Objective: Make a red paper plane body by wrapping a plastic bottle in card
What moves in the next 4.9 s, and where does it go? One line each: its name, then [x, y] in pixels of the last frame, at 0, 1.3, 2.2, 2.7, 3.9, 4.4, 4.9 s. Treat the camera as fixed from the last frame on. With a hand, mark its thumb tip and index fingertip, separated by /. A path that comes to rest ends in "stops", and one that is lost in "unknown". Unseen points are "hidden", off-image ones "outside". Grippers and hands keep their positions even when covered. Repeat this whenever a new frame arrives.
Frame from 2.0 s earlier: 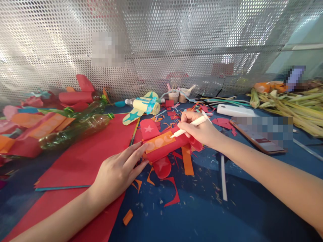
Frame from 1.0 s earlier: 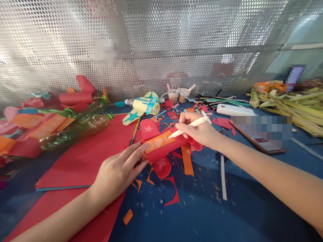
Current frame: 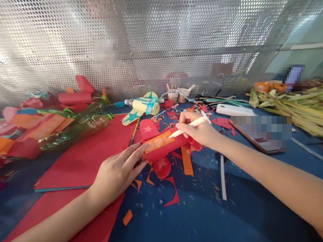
white marker pen: [188, 128] [187, 128] [187, 128] [188, 127] [188, 127] [187, 127] [202, 107]
left hand: [144, 160]/[146, 147] [144, 161]/[146, 147] [144, 160]/[145, 147] [143, 160]/[146, 146] [143, 160]/[146, 146] [142, 160]/[146, 147] [140, 154]/[139, 136]
right hand: [175, 126]/[185, 130] [174, 126]/[182, 130] [174, 125]/[182, 130] [175, 125]/[184, 129] [175, 126]/[184, 129] [176, 126]/[184, 130] [191, 98]/[195, 107]

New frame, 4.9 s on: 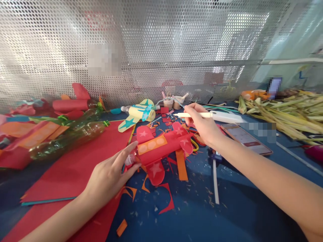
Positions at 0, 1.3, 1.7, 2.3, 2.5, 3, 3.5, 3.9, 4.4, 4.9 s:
red paper bottle plane with stars and orange strip: [159, 148] [158, 147] [157, 147] [156, 142] stops
white marker pen: [194, 115] [193, 120] [193, 120] [194, 118] [197, 112] [171, 157] [167, 161] [162, 158] [162, 159] [206, 110]
left hand: [136, 161]/[136, 143] [132, 164]/[128, 147] [126, 158]/[130, 153] unknown
right hand: [184, 107]/[188, 115] [180, 116]/[182, 119] [180, 116]/[183, 119] [181, 114]/[184, 116] [191, 103]/[187, 110] [159, 159]/[166, 159] [154, 166]/[162, 164] [153, 161]/[158, 161] [152, 160]/[158, 162] [201, 118]/[198, 113]

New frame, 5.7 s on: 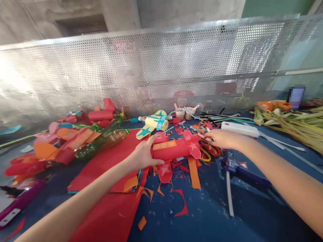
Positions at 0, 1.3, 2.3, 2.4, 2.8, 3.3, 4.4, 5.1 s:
red paper bottle plane with stars and orange strip: [171, 149] [127, 118] [83, 125] [79, 126] stops
clear green plastic bottle with green cap: [102, 143] [102, 143] [102, 143] [102, 143] [113, 136] [175, 140] [174, 140] [178, 139]
left hand: [163, 162]/[160, 135] [125, 122]/[121, 120] [90, 125]/[86, 118] [101, 127]/[98, 121] [123, 136]/[122, 130] [177, 149]/[182, 133] [155, 152]/[154, 137] [131, 185]/[136, 178]
right hand: [208, 141]/[204, 141] [202, 143]/[201, 144] [203, 142]/[201, 144] [203, 142]/[201, 144] [203, 139]/[202, 140] [190, 147]/[182, 130] [196, 141]/[189, 132] [198, 140]/[193, 130]

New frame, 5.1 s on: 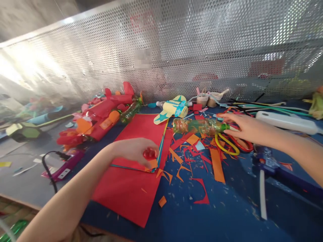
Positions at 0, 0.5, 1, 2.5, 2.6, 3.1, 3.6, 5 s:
clear green plastic bottle with green cap: [199, 126] [199, 124] [199, 123] [198, 122] [198, 123] [200, 123] [200, 123] [221, 120]
small orange card piece: [152, 165] [154, 137] [156, 119] hidden hidden hidden hidden [151, 110]
red card sheet: [140, 134] [140, 134] [140, 134] [140, 134] [140, 134] [139, 145] [136, 151] [203, 149]
left hand: [151, 165]/[155, 160] [156, 135]/[156, 139] [161, 116]/[160, 114] [160, 107]/[159, 103] [161, 109]/[159, 105] [162, 138]/[157, 130] [161, 132]/[158, 134] [175, 136]/[176, 126]
right hand: [223, 129]/[217, 117] [223, 127]/[217, 118] [222, 126]/[217, 118] [224, 124]/[218, 118] [224, 124]/[218, 118] [223, 123]/[217, 118] [221, 123]/[216, 118] [238, 144]/[211, 136]

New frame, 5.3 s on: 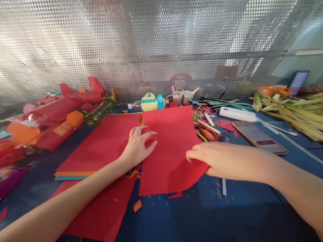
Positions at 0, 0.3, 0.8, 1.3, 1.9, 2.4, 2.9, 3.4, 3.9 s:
red card sheet: [169, 150] [169, 143] [169, 139] stops
left hand: [154, 141]/[155, 136] [166, 198]/[167, 168] [154, 164]/[153, 152] [151, 159]/[155, 159] [148, 167]/[162, 165] [150, 173]/[168, 169] [151, 174]/[169, 169] [156, 177]/[171, 169] [160, 178]/[171, 170]
right hand: [211, 163]/[197, 168] [198, 168]/[203, 169] [199, 160]/[196, 149] [201, 156]/[197, 149] [199, 157]/[200, 151] [204, 152]/[201, 156] [206, 153]/[204, 156] [203, 151]/[203, 156] [187, 185]/[176, 169]

